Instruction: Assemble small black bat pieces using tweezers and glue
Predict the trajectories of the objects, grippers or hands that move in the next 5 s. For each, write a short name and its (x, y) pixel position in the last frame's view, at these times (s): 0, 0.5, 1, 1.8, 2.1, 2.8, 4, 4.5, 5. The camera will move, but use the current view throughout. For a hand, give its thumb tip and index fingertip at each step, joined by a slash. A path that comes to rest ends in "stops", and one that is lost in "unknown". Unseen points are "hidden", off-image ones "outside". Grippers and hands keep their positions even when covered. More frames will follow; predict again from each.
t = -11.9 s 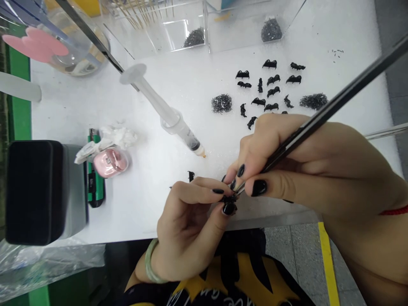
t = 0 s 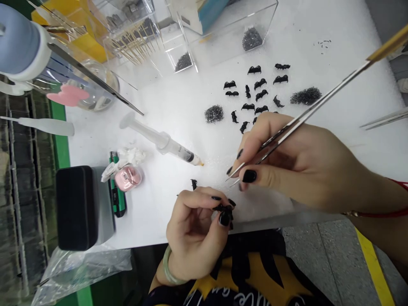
metal tweezers with yellow end: (320, 104) (296, 108) (287, 101) (273, 92) (274, 91) (269, 90) (273, 94) (303, 60) (295, 137)
small black bat piece: (223, 209) (225, 216) (226, 217) (211, 243) (196, 244) (209, 252) (213, 248) (206, 237) (199, 226)
left hand: (222, 212)/(217, 205) (225, 216)/(222, 215) (227, 218)/(223, 218) (210, 240)/(204, 246) (196, 243)/(185, 248) (206, 248)/(198, 257) (214, 243)/(206, 246) unknown
right hand: (237, 174)/(243, 164) (246, 170)/(252, 170) unknown

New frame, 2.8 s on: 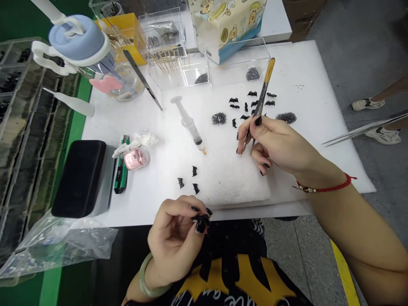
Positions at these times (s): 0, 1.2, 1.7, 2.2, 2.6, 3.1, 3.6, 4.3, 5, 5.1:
metal tweezers with yellow end: (260, 105) (250, 101) (261, 80) (255, 120) (247, 142) (245, 146) (249, 145) (267, 111) (275, 148) (275, 146)
small black bat piece: (201, 218) (208, 206) (205, 196) (201, 187) (190, 190) (189, 211) (204, 204) (222, 196) (208, 200) (207, 200)
left hand: (198, 219)/(194, 216) (209, 205)/(204, 203) unknown
right hand: (242, 116)/(241, 140) (250, 116)/(250, 142) (254, 127)/(249, 136) (237, 157)/(237, 157) (226, 177)/(234, 177) (224, 181)/(235, 179) (227, 180)/(235, 179) (233, 163)/(246, 160) (227, 185)/(242, 184) (227, 183)/(240, 182)

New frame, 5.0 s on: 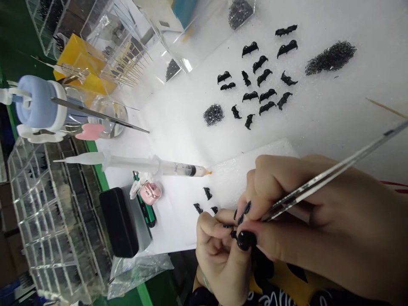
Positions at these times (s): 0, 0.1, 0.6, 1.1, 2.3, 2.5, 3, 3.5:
small black bat piece: (235, 234) (233, 234) (243, 252) (258, 266) (229, 229) (225, 227) stops
clear glue syringe: (153, 166) (153, 166) (153, 166) (153, 166) hidden (194, 133) (192, 135) (193, 136)
left hand: (245, 227)/(229, 235) (244, 226)/(229, 233) (242, 253)/(231, 249) (258, 263)/(249, 273) (232, 232)/(229, 232) (232, 230)/(226, 223) stops
right hand: (251, 228)/(275, 227) (251, 226)/(270, 225) (245, 183)/(258, 184) (261, 180)/(270, 160) unknown

